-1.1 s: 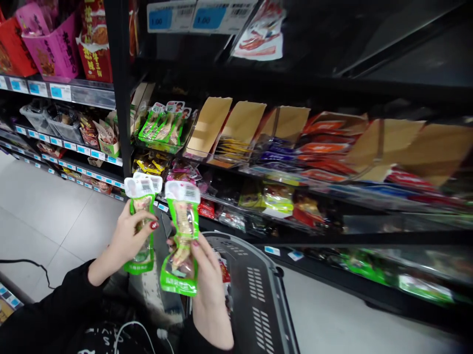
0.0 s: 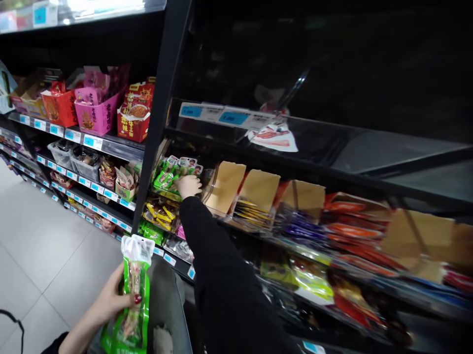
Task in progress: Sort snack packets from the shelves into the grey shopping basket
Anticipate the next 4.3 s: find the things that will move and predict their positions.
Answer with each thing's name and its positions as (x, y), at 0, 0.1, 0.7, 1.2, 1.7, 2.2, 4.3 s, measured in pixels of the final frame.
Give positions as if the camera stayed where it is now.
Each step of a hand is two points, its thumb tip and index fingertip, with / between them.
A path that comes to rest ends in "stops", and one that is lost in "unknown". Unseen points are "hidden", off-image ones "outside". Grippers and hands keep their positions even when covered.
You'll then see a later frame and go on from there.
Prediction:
bunch of green snack packets: (131, 300) (131, 297) (131, 306) (156, 334) outside outside outside
green chicken feet packet: (192, 173) (192, 173) (198, 198) outside outside outside hidden
left hand: (139, 294)/(140, 260) (138, 289)/(137, 252) (131, 284)/(136, 256) (156, 308)/(159, 272) (196, 349)/(202, 313) outside/(221, 335) outside/(214, 347)
right hand: (179, 179)/(190, 177) (177, 176)/(187, 173) (204, 184)/(190, 182) outside/(202, 328) outside outside outside/(232, 345)

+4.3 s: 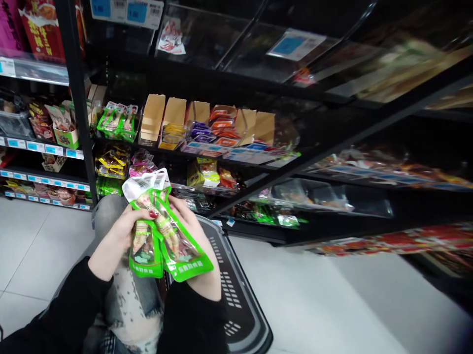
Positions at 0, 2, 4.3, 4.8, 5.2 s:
bunch of green snack packets: (154, 228) (157, 221) (144, 213) (155, 217) (154, 215)
left hand: (153, 216)/(152, 202) (155, 207)/(151, 198) (142, 196)/(140, 189) (155, 210)/(153, 205) (160, 213)/(158, 207)
right hand: (168, 205)/(162, 197) (182, 203)/(166, 203) unknown

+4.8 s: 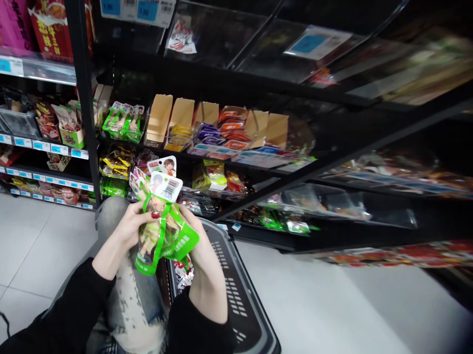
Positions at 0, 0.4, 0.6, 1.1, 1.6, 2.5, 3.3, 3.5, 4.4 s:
bunch of green snack packets: (160, 221) (159, 219) (160, 216) (155, 209) (173, 230) (158, 215) (160, 212) (162, 211) (163, 225)
left hand: (161, 214)/(158, 209) (166, 217)/(163, 211) (173, 222)/(173, 216) (161, 208)/(163, 193) (176, 225)/(152, 186) (170, 222)/(166, 209) (171, 220)/(168, 209) (168, 219)/(163, 211) (171, 230)/(170, 212)
right hand: (170, 211)/(165, 207) (191, 211)/(188, 204) (172, 212)/(172, 207) (234, 207)/(223, 211) (198, 206)/(173, 199) (164, 204)/(163, 199) (171, 206)/(170, 202) (178, 203)/(179, 198) (178, 207)/(177, 207)

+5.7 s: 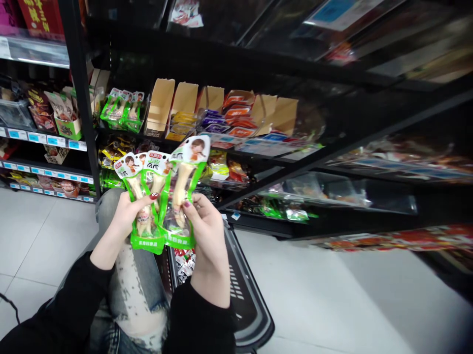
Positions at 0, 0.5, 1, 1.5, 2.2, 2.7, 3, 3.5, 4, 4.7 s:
bunch of green snack packets: (146, 203) (140, 200) (143, 204) (151, 209) (143, 202) (160, 209) (159, 210) (152, 208) (151, 206) (145, 206)
left hand: (157, 196)/(154, 193) (147, 189)/(139, 172) (151, 193)/(151, 184) (155, 197)/(153, 193) (152, 196)/(148, 189) (160, 204)/(157, 187) (162, 206)/(160, 186) (156, 201)/(155, 190) (154, 202)/(154, 187) (156, 203)/(153, 186)
right hand: (181, 199)/(183, 204) (212, 200)/(209, 201) (200, 200)/(202, 203) (169, 203)/(171, 203) (236, 201)/(237, 212) (180, 199)/(184, 197) (164, 207)/(177, 190) (159, 203)/(160, 201) (164, 198)/(163, 205) (188, 199)/(189, 208)

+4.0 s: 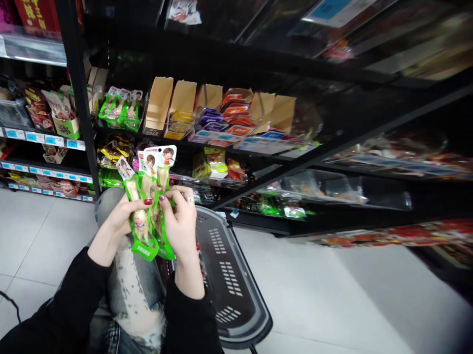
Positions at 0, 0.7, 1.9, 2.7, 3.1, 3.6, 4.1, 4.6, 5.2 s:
bunch of green snack packets: (150, 205) (144, 205) (147, 196) (165, 210) (166, 223) (158, 220) stops
left hand: (153, 201)/(153, 185) (154, 201)/(152, 185) (140, 182)/(143, 175) (165, 202)/(164, 191) (171, 211)/(169, 197) (163, 210)/(161, 203) (164, 207)/(164, 201) (164, 209)/(159, 203) (168, 206)/(164, 202)
right hand: (163, 196)/(161, 204) (187, 198)/(188, 207) (143, 209)/(155, 178) (177, 202)/(169, 201) (170, 210)/(170, 200) (220, 212)/(225, 205) unknown

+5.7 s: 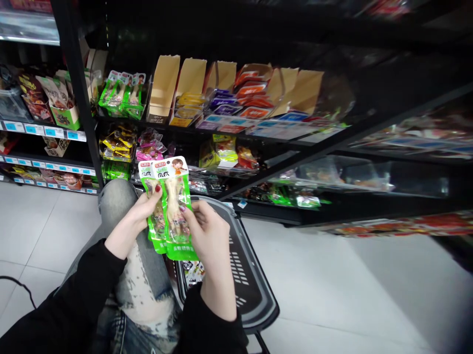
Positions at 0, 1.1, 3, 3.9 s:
left hand: (167, 187)/(167, 187) (178, 204)/(174, 186) (181, 211)/(172, 195) (169, 196)/(168, 188)
right hand: (182, 208)/(185, 216) (175, 203)/(170, 199) unknown

